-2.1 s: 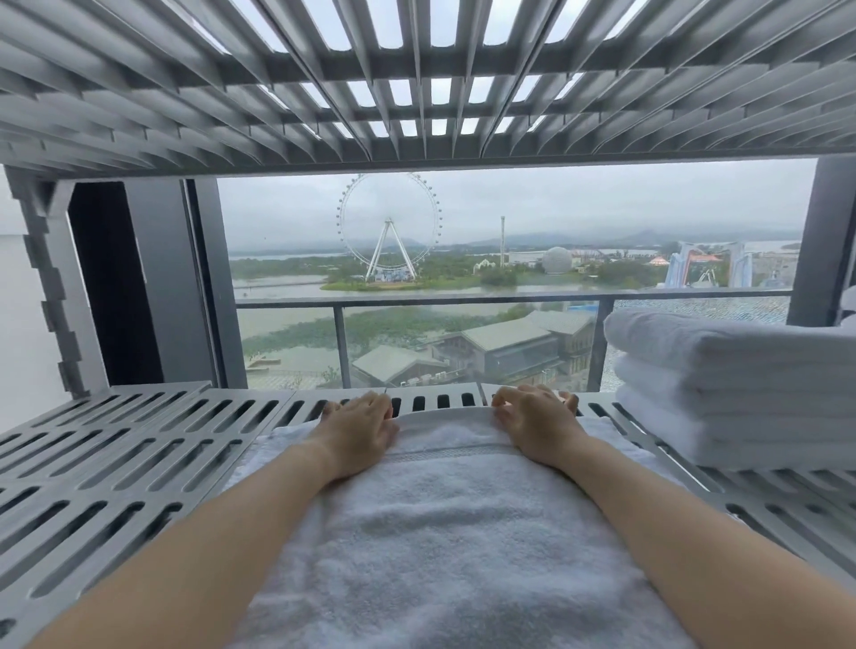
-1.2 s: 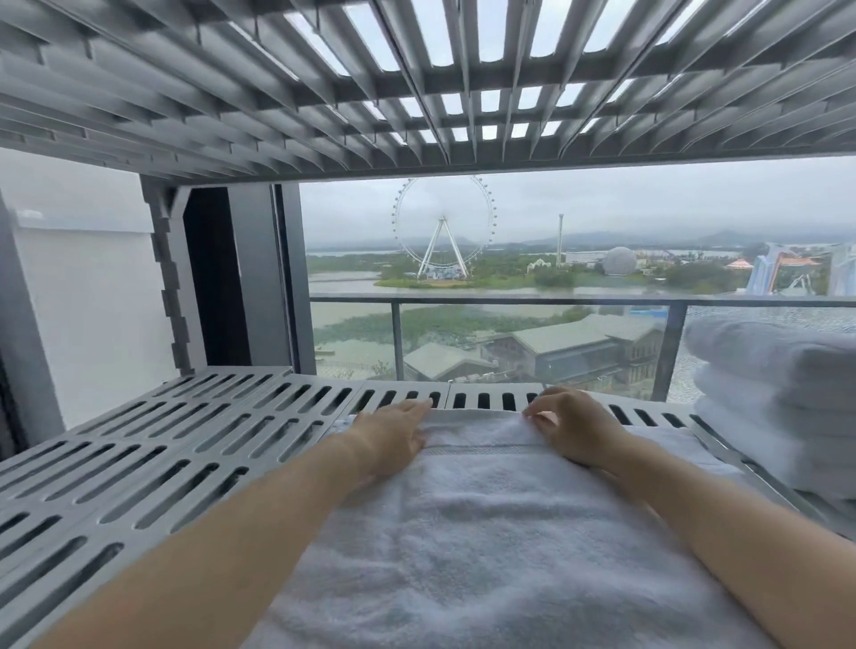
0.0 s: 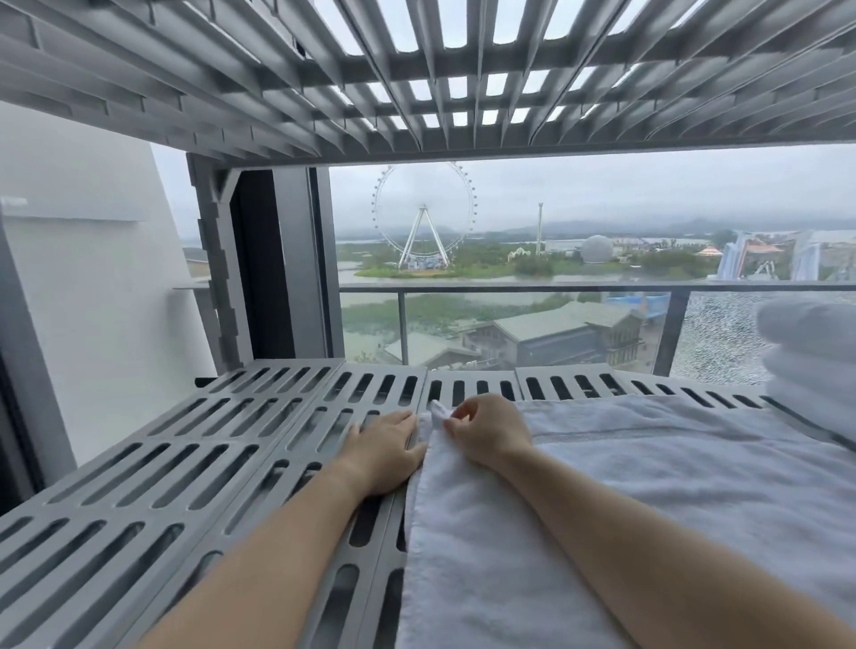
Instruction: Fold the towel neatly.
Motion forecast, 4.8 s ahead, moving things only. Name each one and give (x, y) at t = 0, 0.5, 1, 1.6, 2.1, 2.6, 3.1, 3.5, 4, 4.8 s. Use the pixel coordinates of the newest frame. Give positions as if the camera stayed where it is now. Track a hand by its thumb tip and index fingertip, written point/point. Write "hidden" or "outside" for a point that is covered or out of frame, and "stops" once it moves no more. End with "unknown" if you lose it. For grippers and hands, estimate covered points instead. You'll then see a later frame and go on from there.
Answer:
white towel: (629, 515) (633, 522) (606, 525) (600, 533) (625, 530) (641, 525) (638, 522) (646, 518) (647, 514) (671, 530)
left hand: (426, 438)/(418, 408) (424, 420)/(426, 425) (410, 412)/(398, 430) (540, 424)/(528, 417) (683, 425)/(649, 399) (688, 425)/(656, 390) (695, 430)/(673, 402) (634, 387)/(625, 407) (623, 386)/(620, 409) (683, 448)/(630, 408)
right hand: (438, 412)/(448, 425) (436, 423)/(441, 426) (507, 413)/(503, 406) (579, 416)/(571, 409) (717, 421)/(679, 404) (705, 420)/(682, 405) (718, 412)/(694, 411) (725, 396)/(717, 399) (729, 398)/(716, 394) (694, 448)/(654, 424)

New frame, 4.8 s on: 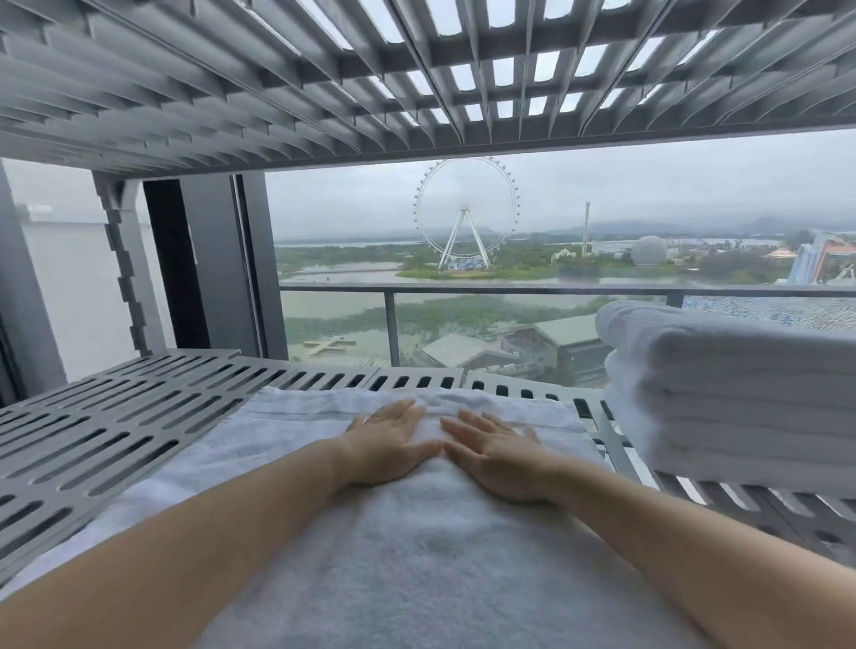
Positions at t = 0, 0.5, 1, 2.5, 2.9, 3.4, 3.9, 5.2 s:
white towel: (415, 515) (368, 571) outside outside outside (297, 560) (367, 530) (342, 532)
left hand: (440, 439)/(426, 401) (367, 512)/(373, 459) outside/(158, 594) outside outside (111, 443)/(138, 455) (325, 478)/(290, 506) (412, 534)/(421, 469)
right hand: (442, 439)/(438, 416) (395, 513)/(404, 466) outside/(157, 624) outside outside (447, 482)/(436, 441) (439, 464)/(484, 504) (411, 558)/(418, 496)

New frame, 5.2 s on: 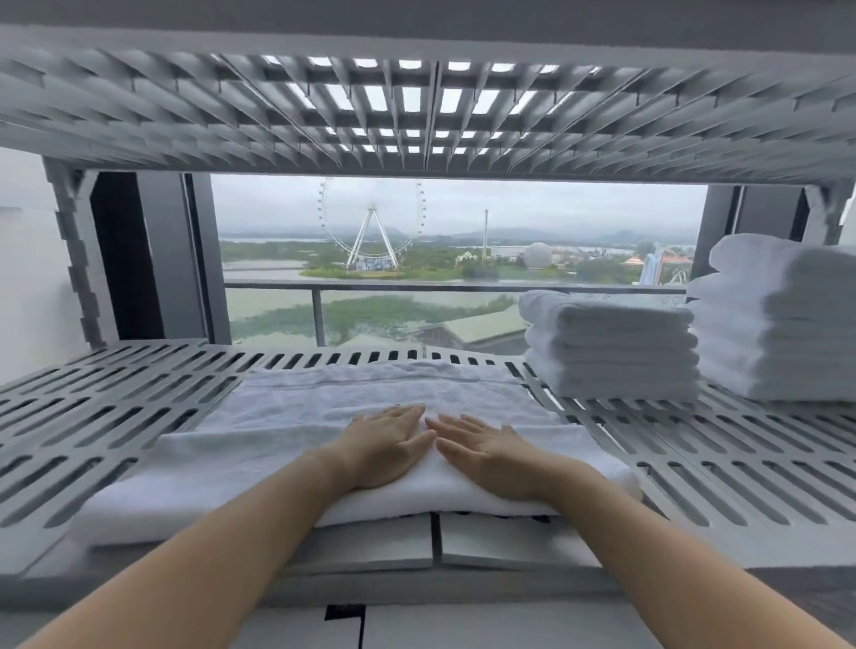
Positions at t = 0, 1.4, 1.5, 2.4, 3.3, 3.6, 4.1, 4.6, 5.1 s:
white towel: (381, 442) (388, 439) (389, 438) (395, 444) (387, 433) (386, 427) (387, 441) (396, 448) (392, 459)
left hand: (433, 432)/(426, 400) (304, 423)/(292, 426) (307, 417)/(313, 409) (409, 394)/(399, 381) (409, 371)/(402, 348) (391, 361)/(393, 343) (328, 373)/(352, 366) (284, 418)/(331, 414) (246, 470)/(278, 469)
right hand: (438, 441)/(428, 415) (485, 405)/(503, 423) (472, 403)/(482, 416) (415, 390)/(416, 380) (430, 362)/(425, 351) (430, 368)/(425, 336) (451, 395)/(460, 380) (464, 429)/(455, 386) (483, 465)/(463, 437)

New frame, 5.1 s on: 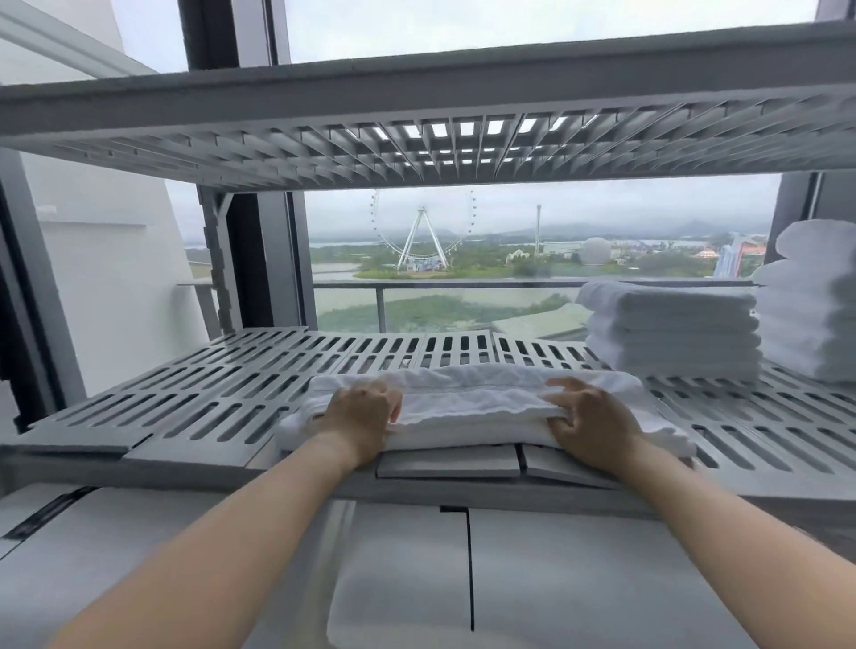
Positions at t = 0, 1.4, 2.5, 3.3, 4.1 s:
left hand: (374, 410)/(396, 410) (333, 403)/(372, 386) (453, 394)/(459, 386) (481, 426)/(483, 388) (565, 387)/(553, 383)
right hand: (552, 416)/(534, 396) (450, 393)/(444, 391) (504, 405)/(502, 394) (549, 402)/(507, 378) (586, 397)/(550, 376)

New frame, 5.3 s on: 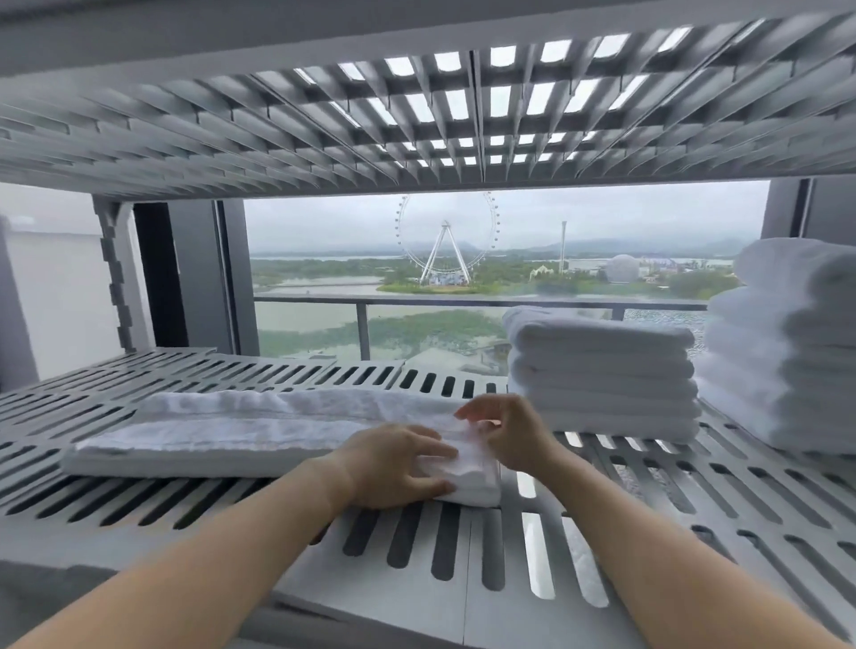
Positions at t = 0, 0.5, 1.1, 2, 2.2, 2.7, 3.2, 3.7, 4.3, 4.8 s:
white towel: (294, 435) (301, 437) (297, 438) (298, 438) (300, 439) (298, 433) (282, 437) (311, 448) stops
left hand: (454, 486)/(460, 449) (489, 476)/(481, 454) (484, 468)/(480, 451) (469, 466)/(470, 448) (386, 480)/(393, 427) (278, 470)/(288, 435) (200, 461)/(265, 431) (265, 423)/(282, 390) (246, 424)/(266, 401) (210, 436)/(231, 407)
right hand: (488, 427)/(457, 421) (485, 435)/(470, 423) (478, 438)/(465, 428) (470, 433)/(456, 422) (399, 442)/(401, 415) (377, 477)/(361, 422) (339, 454)/(305, 430) (280, 411)/(292, 399) (263, 423)/(286, 400) (258, 432)/(293, 406)

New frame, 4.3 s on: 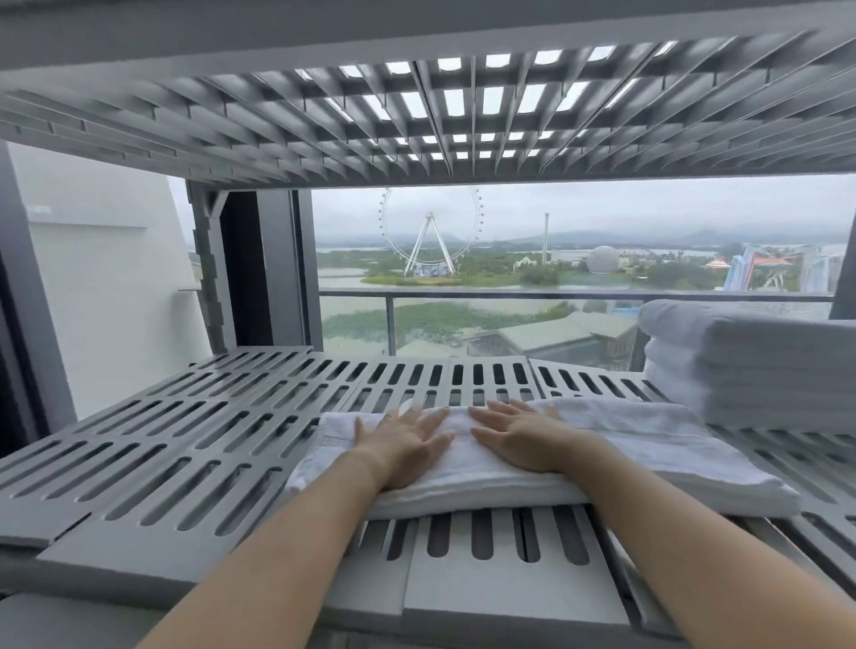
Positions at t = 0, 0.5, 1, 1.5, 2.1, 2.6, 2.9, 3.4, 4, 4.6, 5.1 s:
white towel: (522, 458) (526, 456) (500, 459) (506, 462) (512, 461) (514, 458) (515, 462) (521, 461) (515, 450) (501, 456) (526, 455)
left hand: (452, 430)/(449, 404) (420, 444)/(413, 411) (274, 474)/(296, 450) (300, 492)/(297, 461) (317, 485)/(308, 472) (315, 488)/(298, 469) (310, 480)/(292, 451) (312, 454)/(287, 492) (432, 437)/(442, 409) (550, 440)/(547, 409) (509, 451)/(497, 425)
right hand: (469, 428)/(467, 403) (473, 438)/(478, 409) (295, 499)/(302, 457) (317, 491)/(316, 470) (327, 455)/(334, 463) (335, 397)/(350, 436) (295, 465)/(326, 488) (411, 435)/(421, 463) (509, 429)/(507, 412) (623, 436)/(608, 409) (580, 426)/(565, 398)

